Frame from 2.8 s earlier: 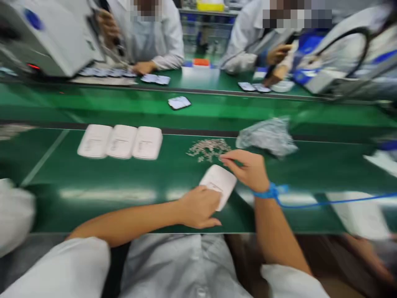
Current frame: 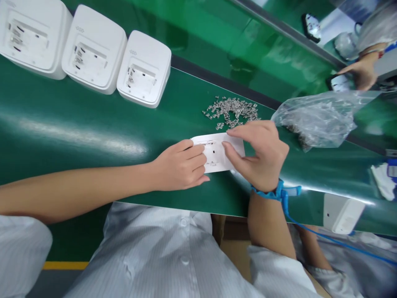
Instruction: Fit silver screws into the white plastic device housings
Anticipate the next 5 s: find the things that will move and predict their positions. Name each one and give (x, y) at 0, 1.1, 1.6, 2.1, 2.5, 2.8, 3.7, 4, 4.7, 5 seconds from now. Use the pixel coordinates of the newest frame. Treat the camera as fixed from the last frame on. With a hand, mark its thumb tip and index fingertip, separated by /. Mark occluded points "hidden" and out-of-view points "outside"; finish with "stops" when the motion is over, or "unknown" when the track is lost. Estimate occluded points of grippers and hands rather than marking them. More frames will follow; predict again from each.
white plastic device housing: (218, 152) (216, 156) (196, 146) (183, 92) stops
white plastic device housing: (342, 214) (342, 214) (342, 214) (359, 224) (318, 212) (279, 193) (260, 178) (252, 171) (246, 167) (247, 167)
left hand: (207, 179)/(198, 168) (211, 183)/(201, 173) (186, 182)/(185, 160) (197, 127)/(185, 117) (216, 128)/(212, 128) (218, 130)/(211, 132) (238, 187)/(238, 174) (235, 198)/(236, 176) stops
right hand: (228, 143)/(225, 138) (213, 146)/(209, 135) (289, 160)/(301, 157) (329, 200)/(337, 200) (288, 185)/(298, 180) (232, 165)/(247, 154) (258, 166)/(252, 163) (251, 159)/(245, 158) (246, 161)/(241, 161) (246, 173)/(238, 167)

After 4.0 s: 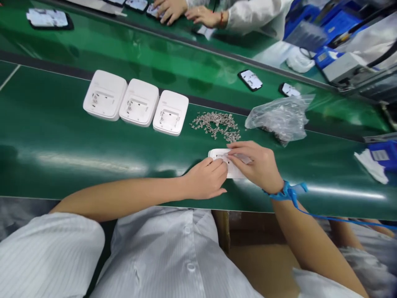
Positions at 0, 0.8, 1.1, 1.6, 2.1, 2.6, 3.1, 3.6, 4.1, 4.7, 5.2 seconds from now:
white plastic device housing: (139, 103) (139, 103) (139, 103) (139, 103) (139, 103) (139, 103) (139, 103) (139, 103) (139, 103) (130, 99) (73, 99)
left hand: (225, 192)/(224, 173) (225, 190)/(223, 172) (225, 191)/(223, 172) (224, 192)/(223, 172) (225, 192)/(222, 172) (224, 191)/(221, 173) (223, 193)/(218, 175) (223, 191)/(216, 173) (213, 165)/(207, 163) (152, 114)/(137, 114) (97, 112)/(82, 115)
right hand: (229, 155)/(225, 156) (227, 158)/(224, 159) (229, 168)/(222, 164) (229, 168)/(221, 161) (231, 162)/(225, 157) (226, 153)/(223, 147) (222, 152)/(221, 149) (262, 138)/(262, 139) (269, 136)/(265, 141) (276, 134)/(264, 142) (260, 138)/(254, 143)

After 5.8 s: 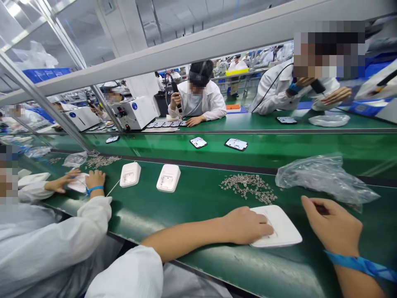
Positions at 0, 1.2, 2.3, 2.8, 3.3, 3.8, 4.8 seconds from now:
white plastic device housing: (273, 226) (189, 177) stops
left hand: (262, 233)/(264, 234) (213, 184)/(216, 183) (234, 193)/(235, 194) (242, 197)/(244, 200) (243, 198)/(245, 197) (239, 197)/(244, 195) (242, 195)/(245, 195)
right hand: (303, 198)/(308, 204) (262, 195)/(261, 196) (259, 193)/(260, 193) (249, 199)/(249, 193) (252, 196)/(252, 196) (272, 196)/(269, 194) (248, 199)/(244, 199)

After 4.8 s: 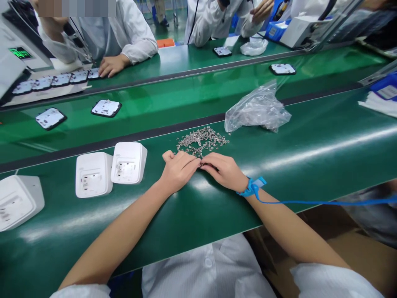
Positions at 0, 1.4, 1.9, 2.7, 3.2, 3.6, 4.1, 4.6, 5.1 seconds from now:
left hand: (196, 162)/(199, 161) (202, 174)/(205, 174) (198, 168)/(203, 164) (199, 170)/(205, 167) (203, 175)/(207, 174) (205, 176)/(205, 170) (203, 173)/(203, 165) (201, 167)/(201, 158) (194, 162)/(197, 163)
right hand: (204, 165)/(199, 166) (204, 168)/(207, 160) (208, 171)/(209, 166) (205, 168)/(204, 170) (236, 149)/(233, 154) (236, 144)/(230, 142) (227, 144)/(222, 145) (209, 159)/(207, 159) (208, 163)/(208, 158)

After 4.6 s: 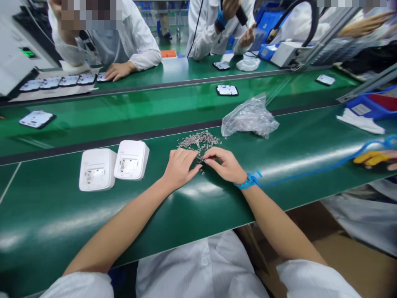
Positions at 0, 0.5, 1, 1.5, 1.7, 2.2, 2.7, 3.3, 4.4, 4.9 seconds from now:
left hand: (200, 165)/(200, 157) (194, 161)/(196, 162) (198, 162)/(197, 161) (200, 166)/(200, 161) (199, 164)/(200, 163) (201, 165)/(199, 166) (200, 164)/(201, 164) (197, 163)/(200, 161) (194, 174)/(191, 174) (197, 168)/(197, 168)
right hand: (208, 158)/(206, 158) (207, 161)/(207, 157) (205, 161)/(204, 161) (203, 163)/(201, 158) (203, 163)/(202, 162) (203, 163)/(202, 164) (203, 161)/(205, 163) (204, 160)/(205, 163) (202, 165)/(198, 166) (206, 163)/(205, 167)

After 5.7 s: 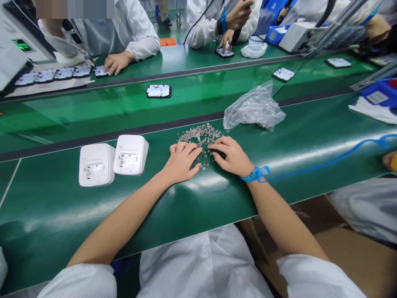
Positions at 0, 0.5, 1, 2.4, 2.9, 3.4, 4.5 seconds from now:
left hand: (200, 164)/(202, 152) (202, 166)/(202, 156) (201, 166)/(201, 159) (195, 155)/(197, 156) (196, 158)/(200, 161) (200, 163)/(203, 166) (197, 158)/(200, 157)
right hand: (214, 152)/(208, 150) (219, 146)/(214, 143) (202, 152)/(202, 149) (204, 154)/(203, 156) (204, 157)/(201, 158) (203, 162)/(204, 161) (204, 156)/(204, 157)

